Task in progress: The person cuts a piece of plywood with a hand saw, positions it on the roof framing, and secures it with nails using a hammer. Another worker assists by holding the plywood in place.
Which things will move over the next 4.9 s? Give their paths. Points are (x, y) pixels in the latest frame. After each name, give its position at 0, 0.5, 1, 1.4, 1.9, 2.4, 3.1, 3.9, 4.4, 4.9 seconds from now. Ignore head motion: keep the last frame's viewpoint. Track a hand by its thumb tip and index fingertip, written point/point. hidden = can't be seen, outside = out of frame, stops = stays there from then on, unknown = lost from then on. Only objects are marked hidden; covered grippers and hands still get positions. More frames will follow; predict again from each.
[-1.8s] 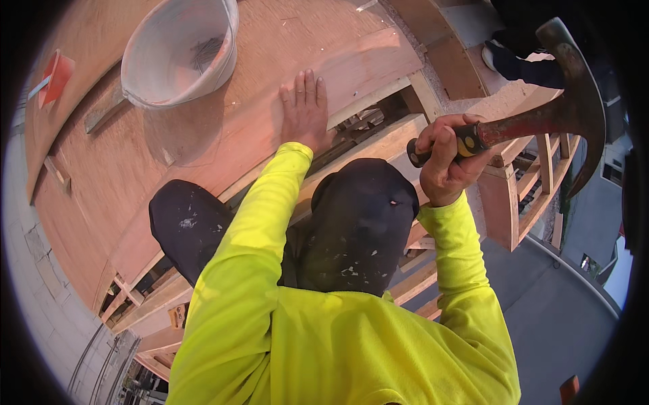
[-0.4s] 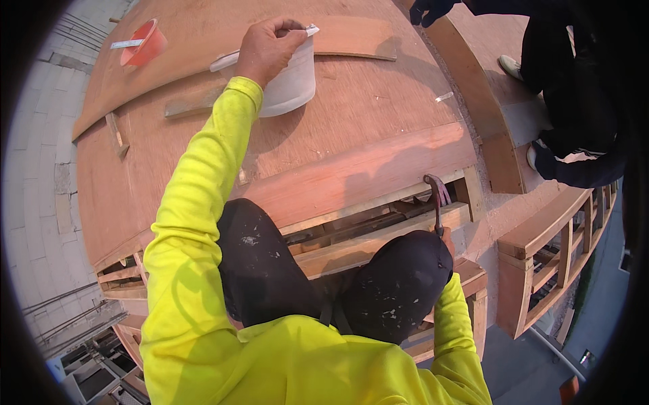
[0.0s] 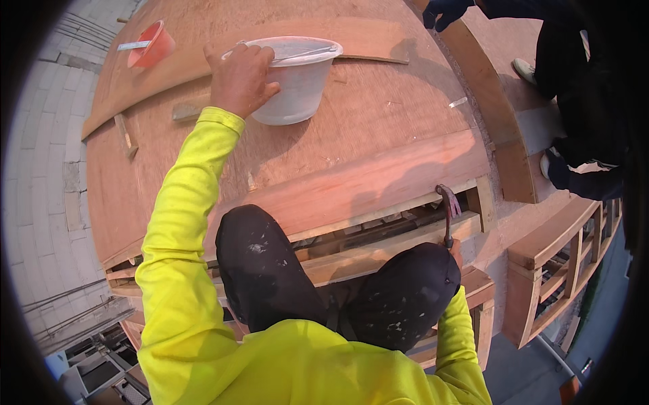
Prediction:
claw hammer: (448, 215) (451, 212) (453, 213) (460, 219) (464, 227) (466, 233) (455, 223) (441, 222) (444, 221) (454, 167)
white plastic bucket: (290, 79) (293, 94) (156, 91) (147, 95) (147, 117) stops
bunch of steel nails: (295, 87) (295, 87) (295, 87) (295, 87) (294, 83) (288, 79) (281, 83) stops
short weathered wood block: (193, 111) (193, 111) (193, 111) (193, 111) (193, 111) (208, 104) stops
single steel nail: hidden hidden hidden hidden hidden hidden (279, 104) (388, 139) (408, 141) (410, 141)
left hand: (274, 80)/(272, 54) (242, 119)/(247, 123) (127, 125)/(123, 129) (193, 91)/(180, 79) (279, 56)/(275, 53) (266, 72)/(248, 66) (286, 108)/(280, 106) (390, 142)/(389, 136) (409, 145)/(408, 140) (411, 143)/(411, 140)
right hand: (439, 245)/(448, 242) (439, 242)/(447, 239) (439, 243)/(448, 240) (443, 245)/(452, 243) (447, 255)/(456, 253) (449, 259)/(458, 255) (441, 251)/(449, 248) (433, 250)/(442, 243) (435, 250)/(443, 243) (447, 212)/(461, 192)

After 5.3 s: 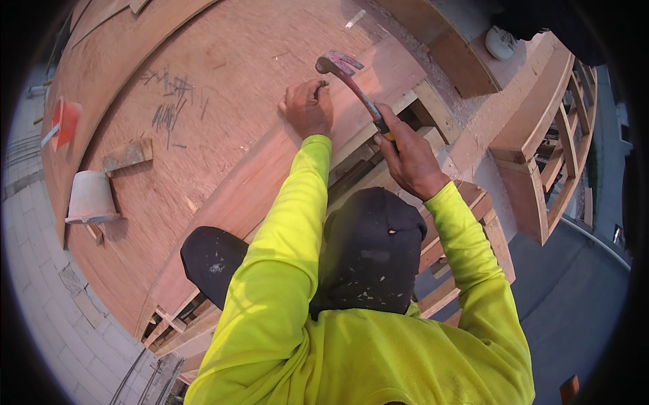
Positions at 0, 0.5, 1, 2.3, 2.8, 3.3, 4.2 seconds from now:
claw hammer: (358, 92) (351, 86) (396, 82) (364, 73) (532, 103) (371, 106) (380, 47)
left hand: (324, 88)/(324, 84) (322, 87)/(321, 87) (318, 91)/(318, 81) (298, 99)/(291, 83) (298, 98)/(290, 80) (306, 98)/(293, 77) (297, 105)/(282, 86)
right hand: (379, 141)/(380, 103) (383, 136)/(375, 96) (387, 137)/(394, 101) (386, 128)/(392, 103) (409, 117)/(422, 108) (391, 132)/(398, 121) (382, 112)/(394, 105)

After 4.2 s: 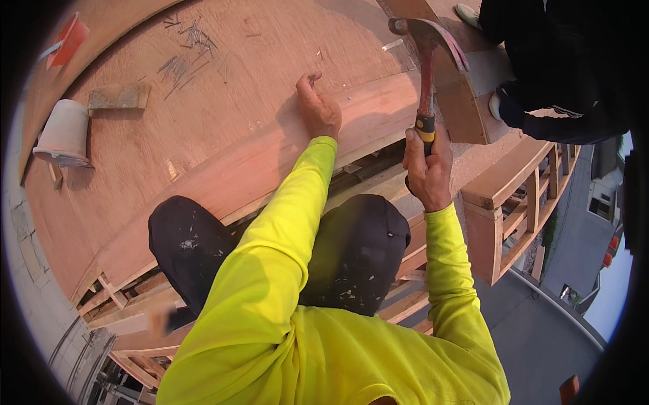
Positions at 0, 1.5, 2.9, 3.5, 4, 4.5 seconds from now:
claw hammer: (427, 81) (388, 144) (395, 157) (383, 146) (331, 171) (269, 180)
single steel nail: hidden (199, 76) (178, 187) (187, 201) (176, 183) (177, 171)
left hand: (319, 101)/(313, 78) (213, 84)/(208, 85) (189, 183)/(175, 174) (197, 197)/(182, 183) (185, 177)/(169, 167) (188, 165)/(173, 156)
right hand: (408, 135)/(418, 132) (386, 188)/(391, 184) (389, 190)/(399, 189) (381, 180)/(393, 178) (331, 219)/(340, 211) (286, 222)/(293, 210)

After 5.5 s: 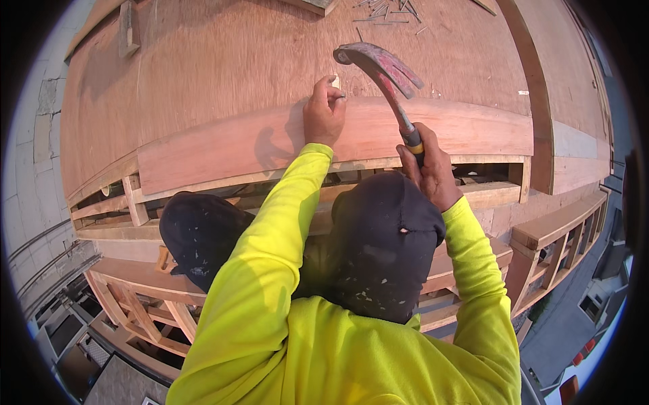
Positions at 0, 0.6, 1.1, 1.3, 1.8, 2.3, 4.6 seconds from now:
claw hammer: (391, 98) (389, 103) (431, 79) (380, 113) (383, 88) (403, 78) (403, 172)
left hand: (340, 100)/(331, 77) (343, 103)/(329, 74) (309, 130)/(294, 104) (315, 128)/(299, 102) (313, 131)/(297, 107) (318, 120)/(303, 98) (265, 154)/(258, 174)
right hand: (400, 149)/(409, 127) (400, 155)/(409, 136) (407, 141)/(421, 117) (403, 152)/(408, 134) (400, 139)/(407, 123) (410, 130)/(416, 116) (439, 199)/(444, 185)

